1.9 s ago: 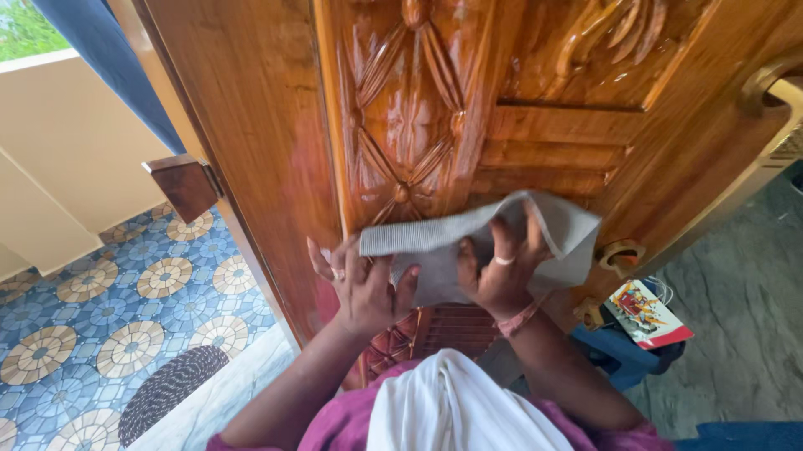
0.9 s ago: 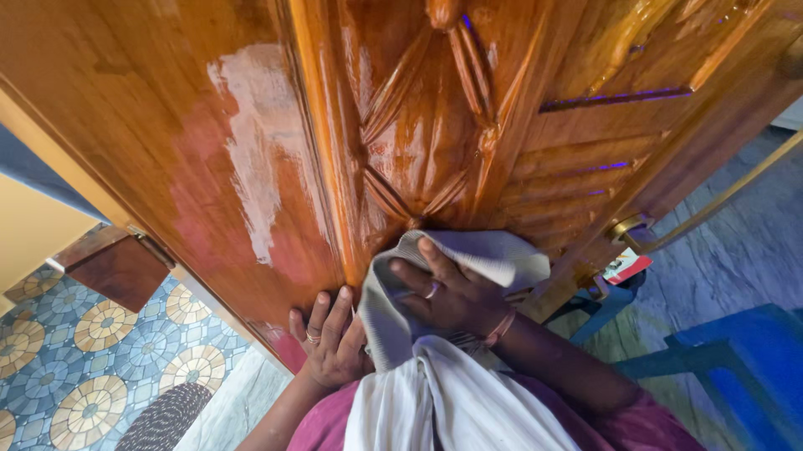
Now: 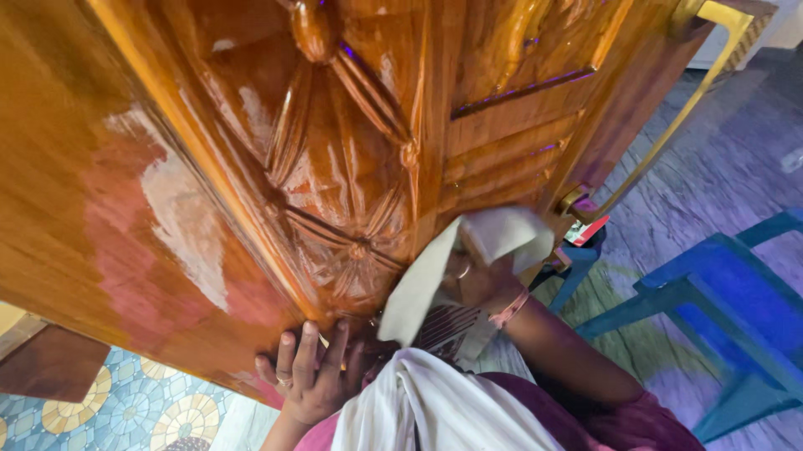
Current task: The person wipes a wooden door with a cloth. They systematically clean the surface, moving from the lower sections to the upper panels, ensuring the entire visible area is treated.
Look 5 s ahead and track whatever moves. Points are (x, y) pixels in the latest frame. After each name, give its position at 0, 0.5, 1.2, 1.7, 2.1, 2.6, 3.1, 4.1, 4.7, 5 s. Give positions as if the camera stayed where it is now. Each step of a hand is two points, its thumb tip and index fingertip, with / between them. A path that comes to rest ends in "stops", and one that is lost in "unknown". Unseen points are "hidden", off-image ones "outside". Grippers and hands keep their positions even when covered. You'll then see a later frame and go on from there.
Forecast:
grey ribbed cloth: (462, 263) (386, 310) (420, 276) (455, 255) (469, 142) (506, 189) (465, 209) (471, 182) (443, 182) (456, 234)
left hand: (357, 345)/(339, 324) (350, 353)/(334, 330) (400, 374)/(398, 386) (473, 321)/(457, 274) (483, 194)/(461, 127) (489, 214)/(457, 162) (472, 223)/(408, 182) (477, 239)/(488, 214) (463, 209)/(397, 147) (477, 243)/(433, 199)
right hand: (437, 263)/(435, 236) (366, 314)/(352, 291) (368, 288)/(351, 240) (430, 262)/(426, 222) (504, 165)/(530, 99) (531, 211)/(600, 133) (495, 234)/(532, 161) (469, 208)/(460, 153) (470, 223)/(452, 147) (468, 254)/(464, 199)

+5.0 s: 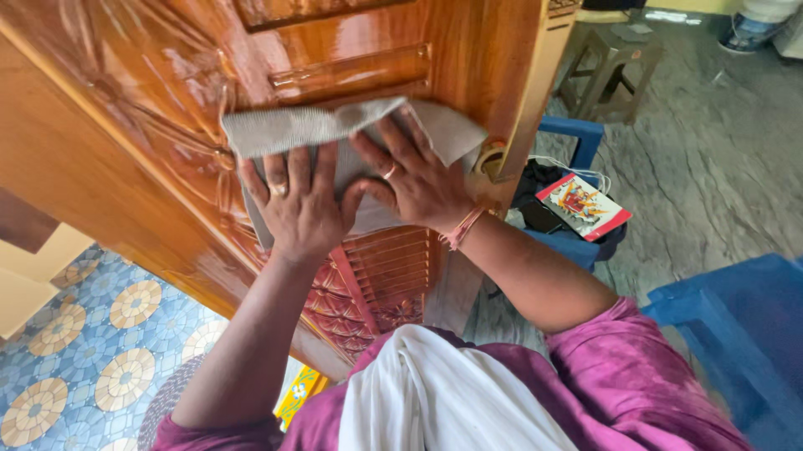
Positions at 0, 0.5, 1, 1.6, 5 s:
grey ribbed cloth: (345, 163) (369, 173) (346, 87) (344, 87) hidden
left hand: (369, 177)/(326, 127) (379, 186)/(346, 147) (345, 102)/(304, 47) (339, 106)/(299, 58) unknown
right hand: (358, 185)/(351, 130) (373, 190)/(383, 142) (356, 108)/(357, 38) (355, 123)/(357, 53) (395, 303)/(382, 264)

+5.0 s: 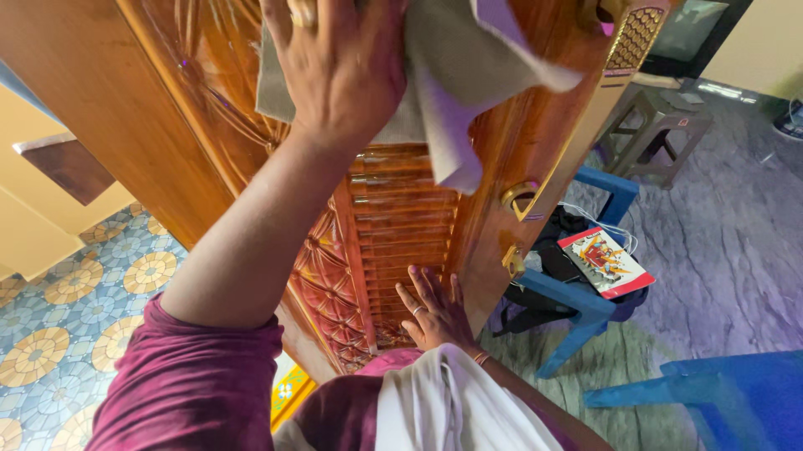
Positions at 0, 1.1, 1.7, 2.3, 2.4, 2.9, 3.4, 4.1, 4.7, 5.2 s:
grey ribbed cloth: hidden (441, 86) (474, 75) (400, 102) (375, 101) (374, 150) (400, 177) (416, 176) (410, 91) (397, 235)
right hand: (405, 326)/(399, 285) (405, 331)/(401, 292) (407, 328)/(396, 291) (415, 331)/(402, 293) (415, 331)/(403, 293) (389, 242)/(389, 203) (392, 210)/(404, 164) (417, 205)/(437, 163) (393, 138)/(437, 78) (395, 256)/(412, 224)

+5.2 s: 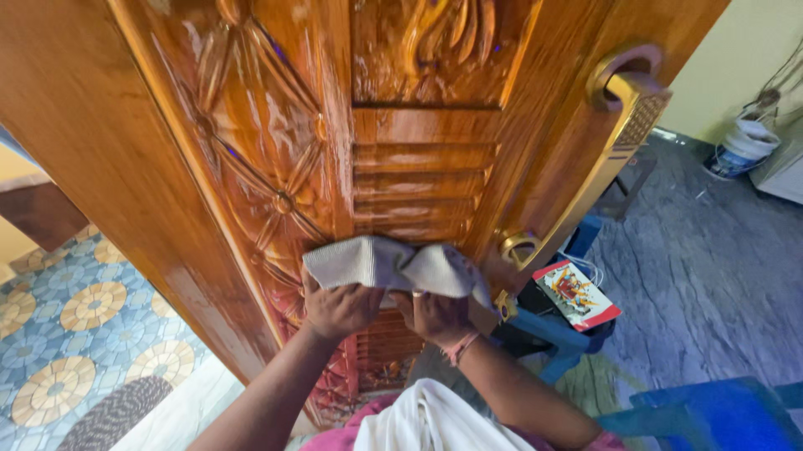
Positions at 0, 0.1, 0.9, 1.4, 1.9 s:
grey ribbed cloth: (395, 273) (393, 284) (403, 161) (418, 211) (400, 253)
left hand: (379, 282)/(377, 264) (376, 294)/(377, 278) (383, 208)/(378, 184) (393, 254)/(375, 223) (330, 301)/(310, 270)
right hand: (392, 295)/(409, 262) (392, 310)/(410, 275) (395, 196)/(416, 149) (425, 226)/(460, 208) (376, 268)/(397, 220)

